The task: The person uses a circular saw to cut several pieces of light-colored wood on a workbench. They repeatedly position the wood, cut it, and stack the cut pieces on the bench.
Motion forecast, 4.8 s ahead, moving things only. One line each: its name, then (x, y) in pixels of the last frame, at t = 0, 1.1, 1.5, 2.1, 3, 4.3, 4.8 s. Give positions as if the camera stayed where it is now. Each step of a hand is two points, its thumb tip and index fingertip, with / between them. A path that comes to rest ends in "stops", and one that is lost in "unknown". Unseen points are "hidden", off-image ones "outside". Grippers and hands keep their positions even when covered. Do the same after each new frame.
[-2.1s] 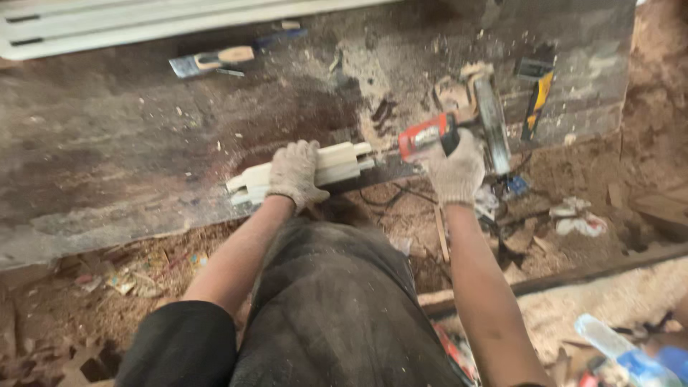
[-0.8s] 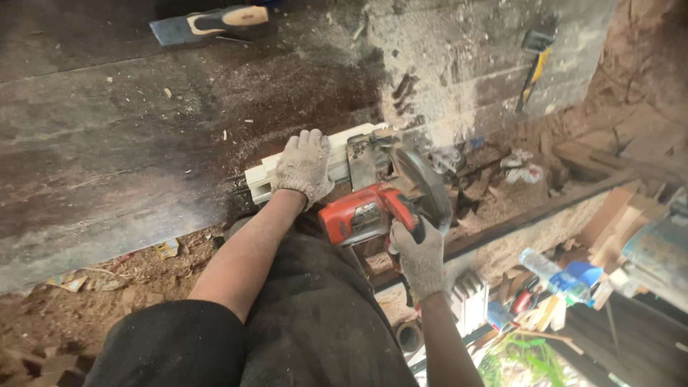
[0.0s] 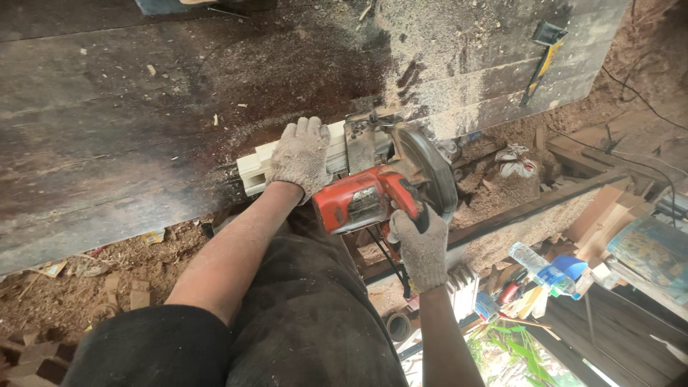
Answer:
red circular saw: (389, 183) (386, 173) (385, 171) (376, 136) (465, 114) (474, 116) (474, 116)
bundle of pale tenoned wood pieces: (312, 156) (312, 159) (312, 158) (309, 157) (313, 154) (340, 169) (380, 116)
left hand: (325, 171)/(321, 133) (318, 151)/(320, 134) (317, 150)/(321, 133) (322, 158)/(324, 137) (319, 179)/(315, 136) (325, 170)/(332, 151) (409, 142)/(365, 108)
right hand: (398, 215)/(396, 212) (396, 205)/(395, 196) (397, 202)/(395, 191) (386, 161)/(386, 157) (465, 144)/(477, 135) (369, 144)/(378, 108) (347, 166)/(359, 144)

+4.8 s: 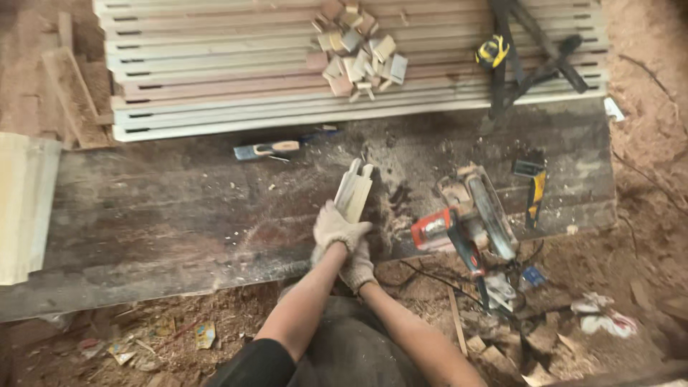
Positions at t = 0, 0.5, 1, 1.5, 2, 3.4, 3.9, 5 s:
red circular saw: (464, 220) (464, 220) (464, 220) (452, 221) (442, 213) (366, 263) (363, 257) (355, 241)
bundle of pale tenoned wood pieces: (346, 213) (304, 228) (307, 232) (330, 236) (319, 231) (313, 237) stops
left hand: (364, 226)/(332, 207) (309, 231)/(309, 211) (317, 238)/(315, 216) (338, 248)/(338, 229) (316, 250)/(314, 215) (318, 246)/(320, 220) (319, 245)/(319, 220) (315, 235)/(320, 223)
right hand: (328, 253)/(340, 238) (356, 226)/(361, 222) (353, 226)/(361, 223) (443, 247)/(460, 228) (418, 220)/(428, 218) (355, 266)/(358, 267) (354, 265)/(357, 267) (351, 253)/(354, 254)

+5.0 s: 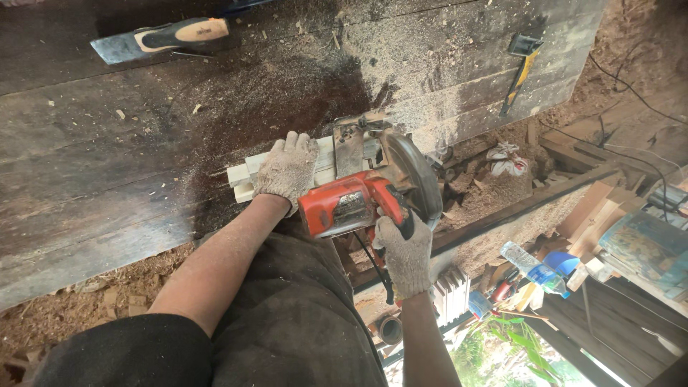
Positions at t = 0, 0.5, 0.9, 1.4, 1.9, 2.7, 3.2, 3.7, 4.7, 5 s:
red circular saw: (372, 187) (370, 181) (369, 175) (378, 123) (467, 166) (518, 146) stops
bundle of pale tenoned wood pieces: (303, 168) (302, 164) (303, 165) (305, 163) (323, 156) (343, 190) (300, 187) (323, 212) (10, 276) outside
left hand: (306, 166)/(309, 147) (307, 167)/(308, 143) (306, 167)/(311, 143) (317, 169)/(314, 146) (321, 175)/(319, 139) (313, 195)/(307, 165) (288, 198)/(281, 163) (308, 216)/(305, 185) (81, 232)/(18, 233) outside
right hand: (383, 220)/(381, 214) (381, 217)/(381, 208) (382, 210)/(380, 205) (383, 147)/(382, 144) (463, 188)/(465, 185) (394, 168)/(398, 156) (365, 165)/(369, 165) (450, 51)/(447, 36) (293, 159)/(289, 153) (265, 157)/(264, 150)

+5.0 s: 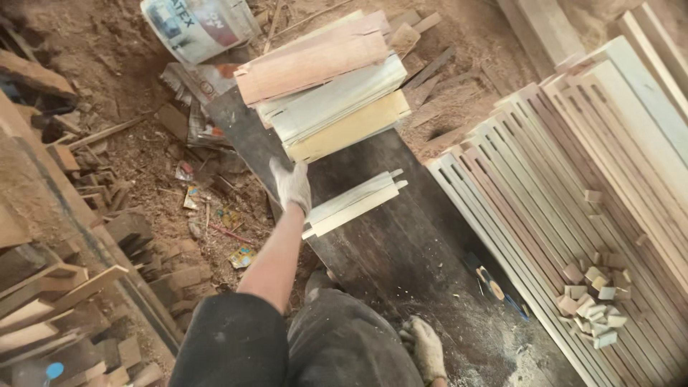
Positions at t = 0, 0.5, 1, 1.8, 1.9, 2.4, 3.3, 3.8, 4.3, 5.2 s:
bundle of yellowish wood boards: (349, 127) (355, 124) (368, 131) outside outside outside (435, 354) (449, 362) (444, 353) (466, 362)
left hand: (310, 161)/(284, 152) (318, 151)/(304, 150) (326, 164)/(329, 165) (385, 339)/(386, 330) (391, 354)/(391, 344) (387, 326)/(392, 316) (377, 277)/(380, 266) (403, 305)/(403, 283) (417, 370)/(462, 350) (416, 368)/(459, 344)
right hand: (415, 318)/(410, 315) (432, 300)/(427, 294) (399, 226)/(393, 228) (447, 385)/(430, 366) outside/(428, 386) outside outside outside outside outside

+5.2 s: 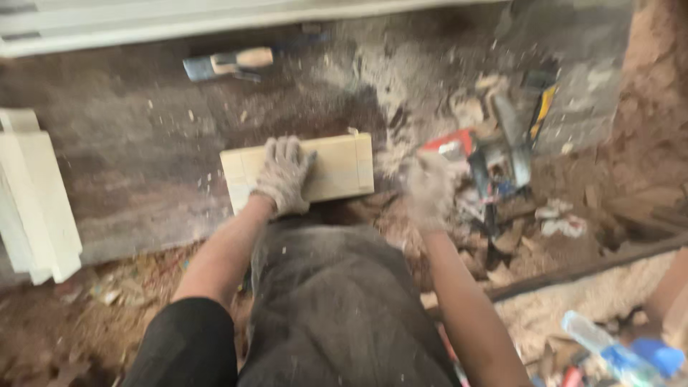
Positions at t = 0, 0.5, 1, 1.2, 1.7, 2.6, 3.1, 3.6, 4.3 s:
red circular saw: (482, 140) (471, 143) (438, 191) (379, 217) (368, 211) (368, 207) (367, 203) (366, 198) (365, 185)
bundle of yellowish wood boards: (299, 172) (315, 164) (313, 160) (314, 166) stops
left hand: (302, 209)/(310, 151) (317, 203)/(323, 141) (304, 195)/(312, 143) (307, 197)/(316, 147) (317, 201)/(326, 150) stops
right hand: (415, 166)/(419, 159) (456, 160)/(468, 154) (453, 203)/(450, 205) (392, 240)/(392, 239) (380, 236)/(379, 238) (381, 235)/(382, 233) (380, 234)/(381, 233) (380, 230)/(380, 228) (377, 216)/(378, 213)

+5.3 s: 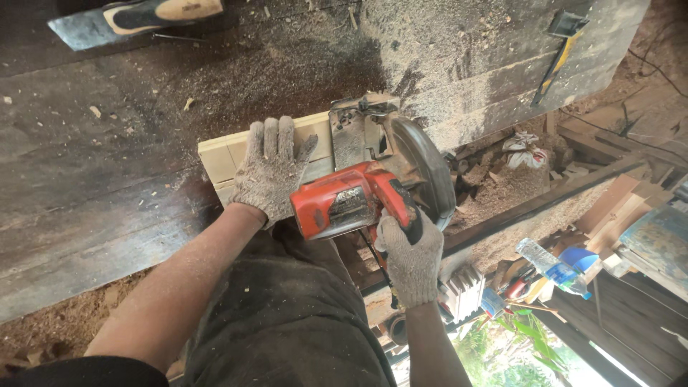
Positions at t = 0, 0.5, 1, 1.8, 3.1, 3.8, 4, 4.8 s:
red circular saw: (373, 177) (373, 163) (373, 147) (383, 125) (497, 119) stops
bundle of yellowish wood boards: (296, 159) (294, 159) (293, 155) (292, 151) (284, 148) (285, 156) (288, 153) (286, 164)
small wood offcut block: hidden hidden hidden hidden (381, 154) outside outside hidden
thin wood offcut strip: hidden hidden hidden hidden hidden (386, 183) (386, 183) outside
left hand: (312, 184)/(311, 132) (310, 184)/(311, 135) (311, 187)/(311, 134) (307, 181)/(304, 134) (277, 185)/(278, 131) (279, 207)/(281, 134) (284, 204)/(283, 132) (278, 206)/(280, 136)
right hand: (386, 220)/(385, 212) (386, 208)/(386, 199) (386, 196)/(386, 184) (404, 163)/(406, 148) (374, 150)/(378, 145) (404, 26)/(396, 28) (402, 114)/(413, 86) (384, 105)/(382, 89)

